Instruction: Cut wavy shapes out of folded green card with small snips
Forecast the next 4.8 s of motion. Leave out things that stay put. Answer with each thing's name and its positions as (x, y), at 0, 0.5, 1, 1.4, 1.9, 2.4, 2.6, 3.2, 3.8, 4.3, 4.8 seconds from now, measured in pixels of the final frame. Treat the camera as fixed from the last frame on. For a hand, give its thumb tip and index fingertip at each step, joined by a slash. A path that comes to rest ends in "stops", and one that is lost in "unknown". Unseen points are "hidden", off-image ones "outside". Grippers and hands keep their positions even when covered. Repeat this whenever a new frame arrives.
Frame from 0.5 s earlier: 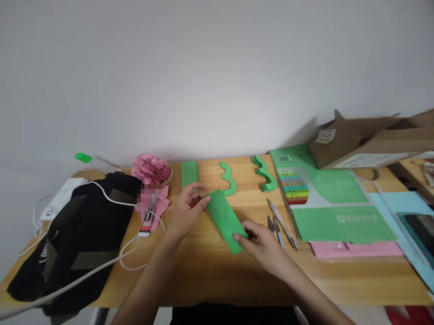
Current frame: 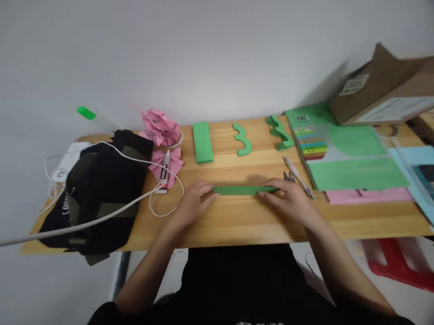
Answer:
folded green card with wavy outline: (244, 190) (239, 230) (276, 216) (252, 181) (251, 149) (248, 158) (247, 158) (254, 160) (248, 156) (243, 152) (242, 153)
left hand: (217, 195)/(215, 201) (208, 211)/(206, 219) (226, 201)/(223, 214) (209, 183)/(209, 195) (221, 157)/(223, 168) (252, 164)/(261, 186) (252, 164)/(260, 187) (213, 150)/(213, 171) (213, 149)/(215, 170) (236, 157)/(236, 178) (252, 165)/(254, 184)
right hand: (258, 193)/(260, 196) (265, 214)/(269, 218) (231, 219)/(230, 211) (269, 166)/(276, 193) (284, 153)/(287, 177) (276, 164)/(274, 182) (276, 164)/(275, 183) (292, 159)/(287, 175) (279, 160)/(279, 175) (269, 162)/(270, 166) (272, 165)/(273, 163)

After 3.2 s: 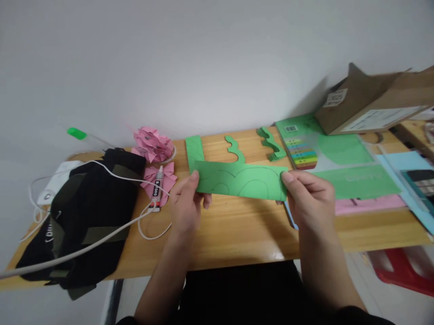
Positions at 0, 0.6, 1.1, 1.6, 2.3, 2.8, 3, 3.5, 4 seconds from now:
folded green card with wavy outline: (241, 181) (234, 177) (229, 173) (227, 173) (224, 170) stops
left hand: (202, 169)/(204, 189) (202, 167)/(206, 187) (225, 175)/(228, 195) (242, 181)/(246, 200) (238, 176)/(240, 198) (239, 176)/(246, 200) (240, 176)/(248, 198) (240, 175)/(242, 202) (236, 174)/(241, 203)
right hand: (282, 174)/(278, 190) (268, 177)/(270, 191) (259, 179)/(260, 182) (261, 184)/(262, 179) (256, 186)/(259, 202) (261, 183)/(263, 202) (261, 183)/(264, 200) (254, 187)/(259, 204) (254, 192)/(262, 209)

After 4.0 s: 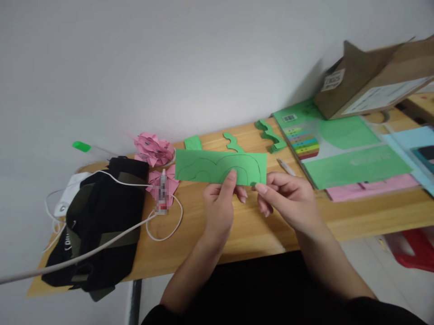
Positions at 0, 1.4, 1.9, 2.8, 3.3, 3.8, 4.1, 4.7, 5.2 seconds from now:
folded green card with wavy outline: (221, 168) (193, 120) (202, 123) (118, 137) (127, 149) (141, 145) (142, 145) (144, 147) (144, 147)
small blue-handled snips: hidden (338, 72) (339, 70) (255, 114) (234, 148) (247, 137) (247, 136) (244, 131) (244, 130)
left hand: (234, 170)/(242, 198) (220, 117)/(246, 159) (210, 94)/(216, 136) (145, 80)/(183, 132) (157, 92)/(199, 139) (175, 91)/(214, 141) (175, 92)/(213, 142) (180, 101)/(213, 141) (178, 101)/(211, 142)
right hand: (253, 185)/(264, 201) (281, 91)/(279, 124) (263, 97)/(283, 132) (270, 87)/(236, 139) (232, 132)/(227, 166) (244, 120)/(232, 158) (243, 121)/(237, 158) (238, 119)/(243, 158) (240, 119)/(247, 159)

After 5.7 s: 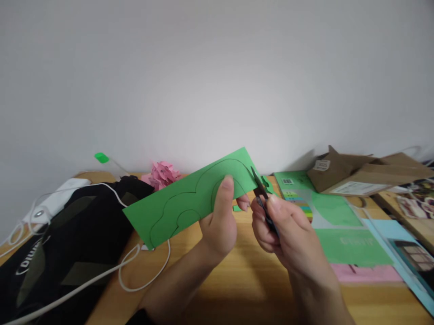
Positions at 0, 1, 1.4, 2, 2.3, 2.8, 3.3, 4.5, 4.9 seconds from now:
folded green card with wavy outline: (191, 197) (203, 196) (202, 197) (204, 197) (204, 196) (213, 196) (213, 196) (214, 191) (212, 189)
small blue-handled snips: (264, 200) (273, 200) (273, 198) (273, 198) (273, 198) (281, 196) (280, 197) (283, 198) (284, 201)
left hand: (227, 174)/(241, 206) (239, 177)/(252, 215) (239, 178)/(252, 216) (243, 177)/(253, 214) (243, 178)/(253, 215) (251, 184)/(260, 222) (251, 184)/(261, 221) (251, 184)/(256, 225) (249, 186)/(251, 224)
right hand: (268, 197)/(266, 226) (277, 190)/(266, 221) (275, 193)/(265, 222) (276, 195)/(268, 226) (276, 194)/(273, 225) (287, 193)/(273, 227) (284, 193)/(276, 229) (287, 196)/(290, 233) (289, 199)/(295, 238)

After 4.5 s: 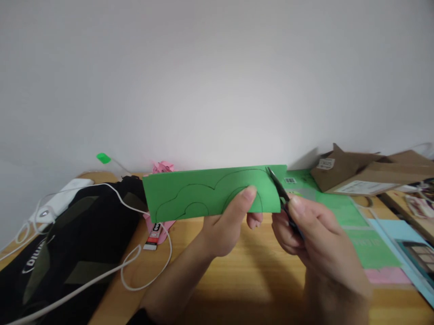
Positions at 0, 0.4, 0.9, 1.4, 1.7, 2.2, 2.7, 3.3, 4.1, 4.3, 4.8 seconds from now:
folded green card with wavy outline: (214, 192) (212, 190) (219, 187) (220, 186) (220, 186) (220, 185) (219, 185) (220, 184) stops
left hand: (252, 185)/(257, 226) (249, 186)/(252, 225) (267, 192)/(254, 233) (263, 187)/(256, 230) (261, 189)/(253, 231) (262, 190)/(251, 232) (257, 189)/(252, 228) (257, 190)/(250, 229) (257, 189)/(250, 228) (258, 188)/(248, 227) (255, 188)/(246, 224)
right hand: (289, 197)/(293, 235) (292, 200)/(298, 240) (296, 198)/(295, 236) (296, 194)/(291, 230) (296, 195)/(291, 230) (294, 196)/(297, 234) (295, 196)/(293, 232) (293, 197)/(299, 233) (291, 195)/(302, 232) (292, 196)/(302, 233) (285, 193)/(290, 223)

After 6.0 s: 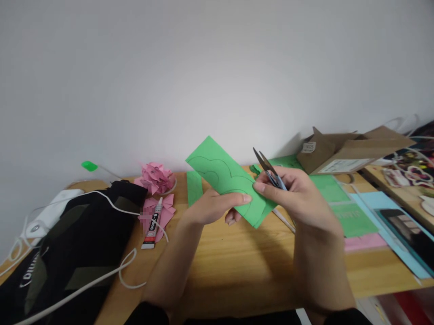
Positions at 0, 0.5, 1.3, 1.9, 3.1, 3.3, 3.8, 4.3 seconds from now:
folded green card with wavy outline: (231, 181) (233, 169) (234, 167) (260, 195) (224, 167) (224, 167) (222, 165) (212, 160)
small blue-handled snips: (272, 175) (270, 165) (261, 165) (284, 159) (268, 173) (269, 176) (261, 180) (275, 166)
left hand: (254, 198)/(240, 214) (247, 179)/(247, 186) (248, 177)/(254, 182) (268, 211)/(257, 215) (238, 172)/(240, 179) (239, 173)/(239, 178) (240, 169)/(238, 186) (231, 166)/(234, 180)
right hand: (249, 184)/(261, 195) (250, 176)/(258, 184) (247, 175)/(254, 185) (261, 167)/(274, 177) (251, 186)/(258, 191) (250, 191)/(259, 195) (255, 194)/(252, 195) (255, 177)/(261, 179)

